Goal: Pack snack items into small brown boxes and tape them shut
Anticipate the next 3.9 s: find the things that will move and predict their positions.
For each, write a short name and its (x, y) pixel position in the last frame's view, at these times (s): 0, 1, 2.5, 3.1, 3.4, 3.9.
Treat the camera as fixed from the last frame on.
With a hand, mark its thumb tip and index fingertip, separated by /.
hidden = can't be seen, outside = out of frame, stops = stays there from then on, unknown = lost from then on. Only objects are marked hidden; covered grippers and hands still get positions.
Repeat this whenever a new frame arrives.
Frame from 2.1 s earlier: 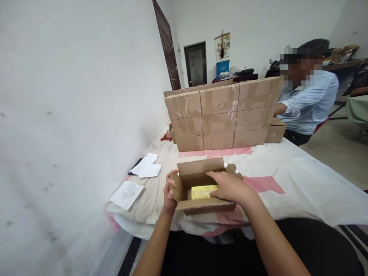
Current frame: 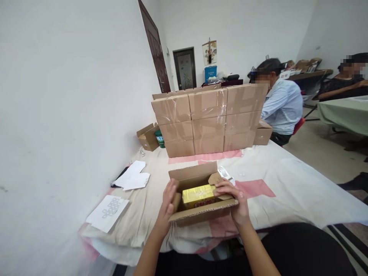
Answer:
small brown cardboard box: (200, 199) (197, 197) (190, 170) (190, 171) (190, 170) (185, 165)
yellow snack box: (199, 195) (196, 186) hidden hidden hidden hidden
left hand: (168, 204)/(175, 188) (172, 192)/(164, 175) (185, 173)/(182, 162) (184, 174)/(182, 162) (183, 174)/(183, 162) (226, 190)/(232, 176)
right hand: (239, 190)/(217, 194) (219, 188)/(220, 170) (227, 176)/(226, 175) (228, 177)/(227, 170) (228, 177)/(225, 177) (229, 179)/(226, 177)

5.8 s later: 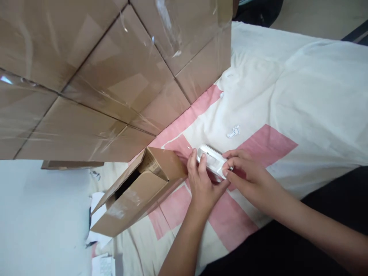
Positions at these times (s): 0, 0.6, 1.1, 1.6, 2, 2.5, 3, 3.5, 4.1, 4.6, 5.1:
left hand: (228, 173)/(205, 153) (231, 176)/(203, 154) (229, 177)/(201, 155) (227, 178)/(192, 158) (226, 177)/(194, 158) (225, 177)/(195, 157) (225, 178)/(209, 162) (224, 179)/(222, 174) stops
right hand: (225, 169)/(225, 176) (229, 177)/(235, 185) (230, 179)/(234, 184) (232, 183)/(228, 188) (236, 184)/(229, 192) (236, 185)/(232, 181) (237, 182)/(236, 184) stops

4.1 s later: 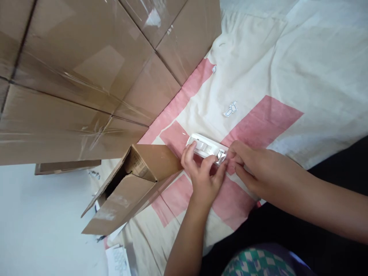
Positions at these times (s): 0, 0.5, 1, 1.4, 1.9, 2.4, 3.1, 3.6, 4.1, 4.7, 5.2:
left hand: (223, 161)/(216, 159) (222, 161)/(219, 156) (222, 162)/(219, 159) (222, 161)/(219, 155) (221, 162)/(218, 154) (222, 162)/(218, 154) (221, 158)/(198, 146) stops
right hand: (236, 162)/(236, 164) (235, 163)/(236, 165) (236, 164)/(235, 164) (233, 163)/(231, 162) (231, 168)/(224, 168) (225, 164)/(235, 171) (223, 158)/(231, 168) (223, 159)/(230, 169) (223, 163)/(230, 170) (217, 165)/(229, 172) (213, 157)/(226, 171)

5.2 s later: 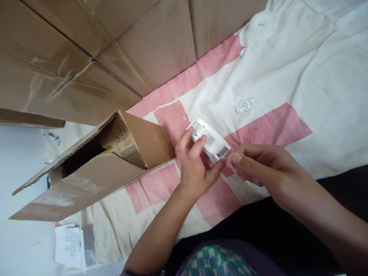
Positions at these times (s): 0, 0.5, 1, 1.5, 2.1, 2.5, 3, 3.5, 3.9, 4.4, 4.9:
right hand: (228, 156)/(234, 174) (224, 157)/(233, 174) (220, 156)/(232, 171) (221, 157)/(233, 173) (227, 159)/(239, 177) (228, 161)/(245, 177) (224, 161)/(236, 174) (223, 157)/(227, 168) (224, 158)/(237, 173) (222, 161)/(242, 174) (222, 158)/(238, 168)

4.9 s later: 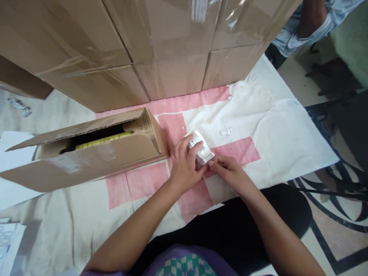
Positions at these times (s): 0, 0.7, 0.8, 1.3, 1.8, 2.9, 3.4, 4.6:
strip of clear tape: hidden (203, 170) (202, 169) hidden hidden hidden (203, 170) (210, 179)
left hand: (207, 161)/(202, 143) (201, 167)/(201, 164) (196, 161)/(196, 166) (197, 161)/(200, 164) (205, 163)/(206, 165) (198, 158)/(198, 162) (201, 164)/(202, 166) (204, 177)/(205, 167)
right hand: (208, 162)/(217, 172) (203, 177)/(209, 184) (201, 179)/(208, 183) (194, 183)/(203, 178) (199, 170)/(204, 176) (194, 171)/(199, 173) (201, 186)/(192, 162) (243, 187)/(220, 186)

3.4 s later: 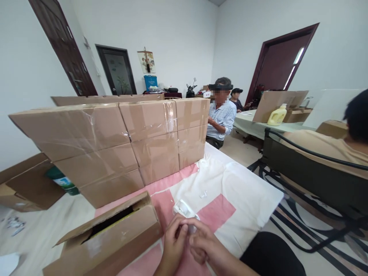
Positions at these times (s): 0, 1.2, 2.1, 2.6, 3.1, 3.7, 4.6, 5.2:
small brown cardboard box: (112, 239) (112, 239) (112, 239) (112, 239) (112, 239) (112, 239) (112, 239) (119, 238)
strip of clear tape: (189, 229) (194, 233) (195, 236) (193, 233) (191, 233) (193, 231) (196, 227) (152, 225)
left hand: (186, 224)/(189, 229) (190, 233)/(191, 228) (191, 233)/(192, 234) (194, 233)/(191, 236) (193, 233)/(192, 232) (192, 228)/(190, 233) (197, 233)/(198, 237) (76, 245)/(76, 227)
right hand: (189, 242)/(180, 224) (211, 225)/(201, 235) (207, 236)/(202, 239) (200, 249)/(199, 240) (199, 254)/(198, 250) (199, 245)/(199, 241) (200, 233)/(195, 223) (154, 243)/(156, 198)

